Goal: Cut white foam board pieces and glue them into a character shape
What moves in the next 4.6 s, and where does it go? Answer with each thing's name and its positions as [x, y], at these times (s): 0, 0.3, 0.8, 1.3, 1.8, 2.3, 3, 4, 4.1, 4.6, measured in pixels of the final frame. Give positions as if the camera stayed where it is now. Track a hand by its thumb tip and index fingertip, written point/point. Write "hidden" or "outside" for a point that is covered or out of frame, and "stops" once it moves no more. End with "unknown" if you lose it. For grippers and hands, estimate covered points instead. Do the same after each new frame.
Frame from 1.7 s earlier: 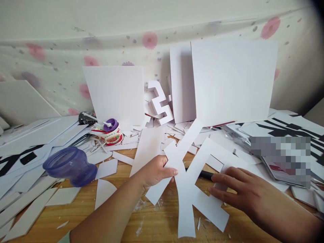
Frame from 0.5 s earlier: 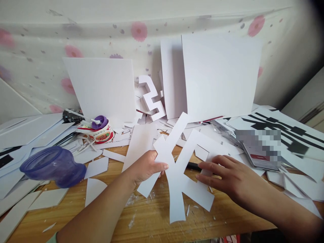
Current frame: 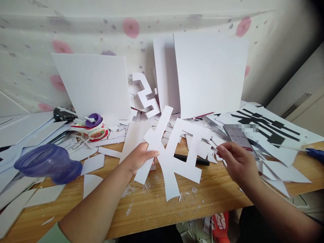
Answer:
white foam board character cutout: [168, 161] [170, 162] [173, 162] [173, 162] [173, 162] [173, 162] [173, 162] [171, 159] [170, 157] [165, 152]
right hand: [215, 149]/[213, 152] [196, 160]/[189, 162] [189, 162]/[190, 167] [190, 162]/[191, 167] [189, 161]/[190, 167] [189, 161]/[190, 167] [188, 161]/[190, 167] [186, 157]/[187, 159] [186, 155]/[187, 158] [201, 143]/[193, 144]

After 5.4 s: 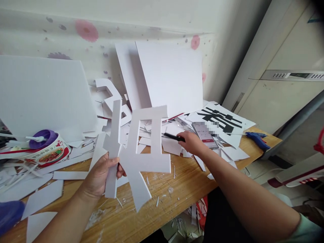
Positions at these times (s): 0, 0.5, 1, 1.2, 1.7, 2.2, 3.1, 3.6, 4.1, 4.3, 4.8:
white foam board character cutout: [131, 161] [146, 188] [149, 196] [145, 200] [143, 199] [145, 197] [147, 199] stops
black utility knife: [175, 138] [184, 135] stops
left hand: [124, 159]/[120, 163] [141, 178]/[137, 179] [151, 175]/[142, 187] [148, 177]/[134, 183] [140, 174]/[138, 173] [142, 183]/[139, 177] [139, 182]/[149, 174] [140, 183]/[150, 175] [142, 189]/[150, 176] stops
right hand: [179, 142]/[176, 138] [186, 169]/[179, 158] [175, 219]/[168, 212] [170, 225]/[166, 217] [167, 225]/[163, 219] [166, 224]/[166, 221] [169, 226]/[165, 223] [170, 225]/[165, 223] [169, 223]/[166, 221] [170, 223]/[166, 221] [172, 223]/[170, 223]

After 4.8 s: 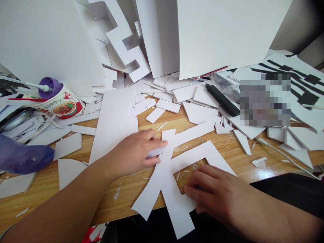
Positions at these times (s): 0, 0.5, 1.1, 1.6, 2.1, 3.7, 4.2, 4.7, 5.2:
white foam board character cutout: [165, 169] [165, 170] [165, 170] [165, 170] [165, 169] [165, 160] [165, 164] [165, 168] [164, 172]
blue hot glue gun: outside outside outside outside outside outside outside hidden [201, 152]
right hand: [195, 205]/[191, 202] [193, 206]/[188, 200] [193, 206]/[189, 202] [194, 206]/[189, 202] [194, 205]/[192, 204] [207, 196]/[197, 173] outside outside [193, 168]/[189, 157]

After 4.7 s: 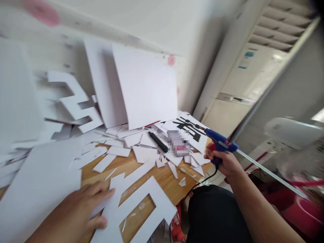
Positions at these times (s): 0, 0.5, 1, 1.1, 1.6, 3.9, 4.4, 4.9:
white foam board character cutout: [113, 223] [113, 228] [113, 230] [113, 230] [112, 227] [109, 231] stops
blue hot glue gun: [221, 142] [133, 191] [128, 193] [128, 193] [133, 189] hidden hidden hidden
right hand: [213, 150]/[209, 147] [136, 205]/[137, 198] [131, 210]/[134, 205] [131, 209]/[134, 203] [135, 206]/[140, 200] unknown

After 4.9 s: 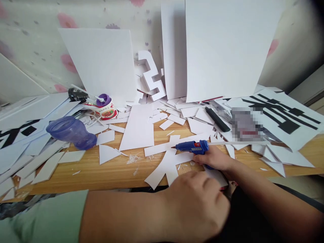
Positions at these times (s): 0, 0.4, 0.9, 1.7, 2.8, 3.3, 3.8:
white foam board character cutout: [170, 162] [173, 161] [172, 154] stops
left hand: [220, 207]/[214, 199] [181, 210]/[178, 169] [174, 177]/[177, 169] [160, 168]/[169, 161] [166, 170]/[172, 165] stops

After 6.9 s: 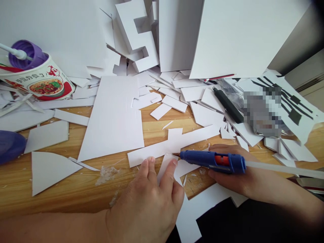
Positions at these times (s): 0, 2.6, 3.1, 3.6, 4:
blue hot glue gun: hidden [210, 157] [221, 154] stops

